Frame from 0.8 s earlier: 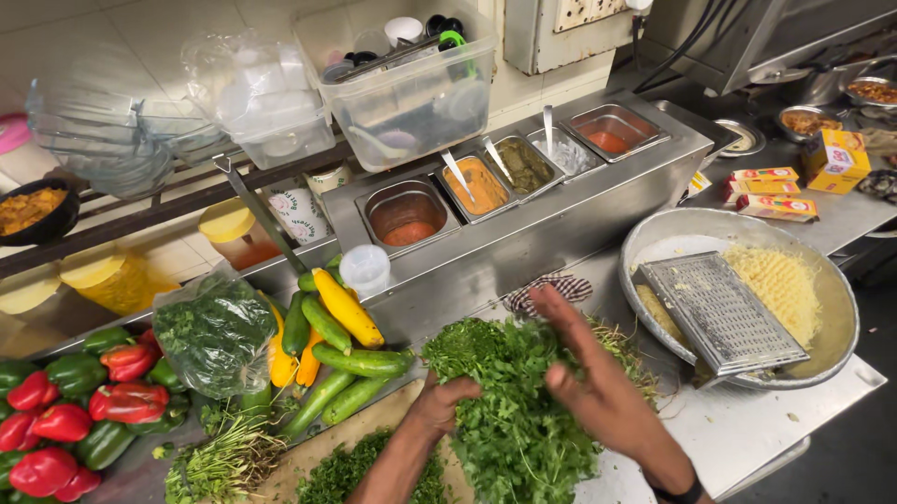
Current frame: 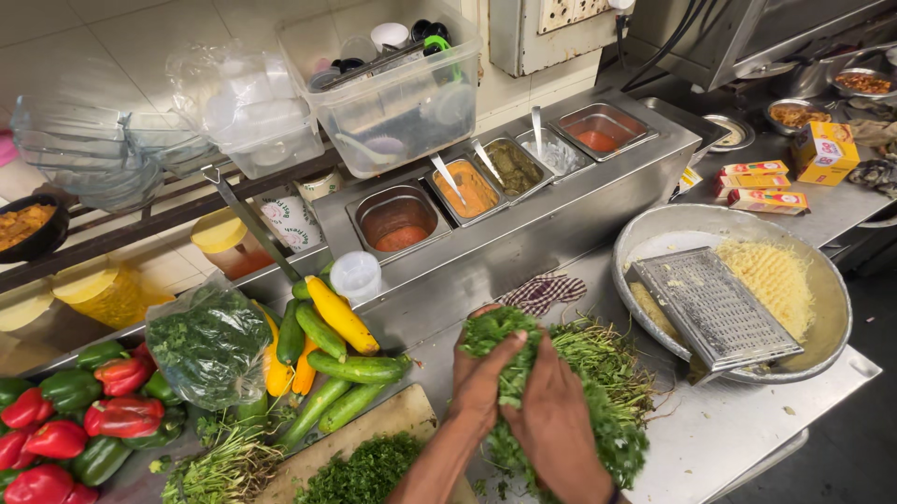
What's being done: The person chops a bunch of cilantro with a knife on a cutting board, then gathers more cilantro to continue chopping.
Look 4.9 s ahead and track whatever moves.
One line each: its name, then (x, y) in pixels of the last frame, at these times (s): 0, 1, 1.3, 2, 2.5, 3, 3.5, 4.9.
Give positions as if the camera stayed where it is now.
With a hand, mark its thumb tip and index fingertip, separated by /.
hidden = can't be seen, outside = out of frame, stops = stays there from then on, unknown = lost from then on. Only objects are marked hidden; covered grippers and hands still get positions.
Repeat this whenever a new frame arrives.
bunch of leafy cilantro: (540, 392) (528, 398) (524, 401) (517, 395) (527, 396) (507, 391) (516, 391) (518, 419)
left hand: (525, 339)/(504, 306) (509, 324)/(489, 305) (506, 324)/(485, 306) (503, 325)/(482, 307) (486, 321)/(463, 309) (468, 318)/(444, 308) (477, 325)/(457, 306) (538, 404)/(518, 348)
right hand: (514, 397)/(544, 337) (570, 348)/(575, 340) (575, 341)/(580, 316) (545, 384)/(549, 371) (596, 341)/(599, 330) (559, 378)/(561, 368) (606, 351)/(606, 334) (494, 478)/(511, 393)

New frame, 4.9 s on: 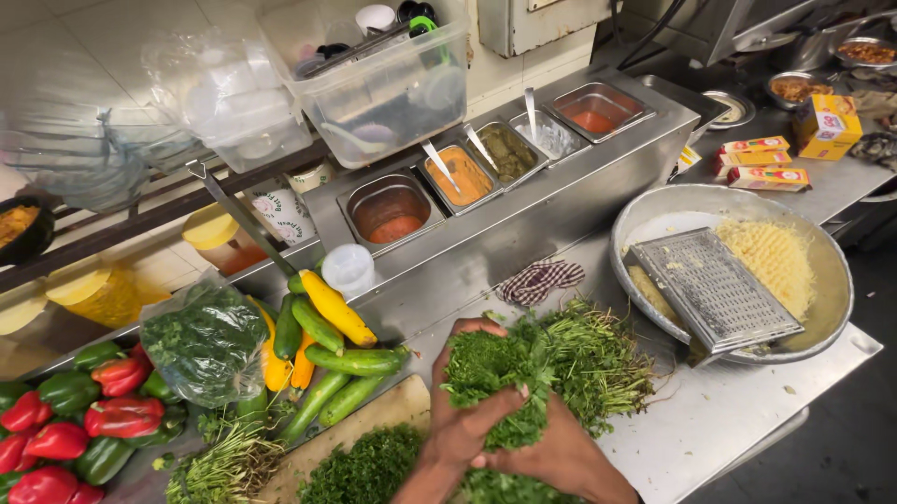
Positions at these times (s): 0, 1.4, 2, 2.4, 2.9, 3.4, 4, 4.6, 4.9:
bunch of leafy cilantro: (505, 406) (550, 353) (540, 346) (554, 334) (561, 348) (573, 345) (579, 342) stops
left hand: (523, 392)/(502, 335) (479, 276)/(485, 275) (455, 276)/(469, 259) (461, 303)/(482, 299) (572, 347)/(572, 312) (522, 314)/(510, 303) (488, 285)/(480, 254) (516, 340)/(477, 319) (486, 346)/(487, 355)
right hand: (481, 465)/(499, 379) (553, 318)/(543, 289) (545, 313)/(538, 284) (554, 318)/(551, 276) (541, 314)/(546, 311) (566, 316)/(551, 275) (578, 315)/(562, 275) (582, 323)/(590, 327) (574, 322)/(585, 326)

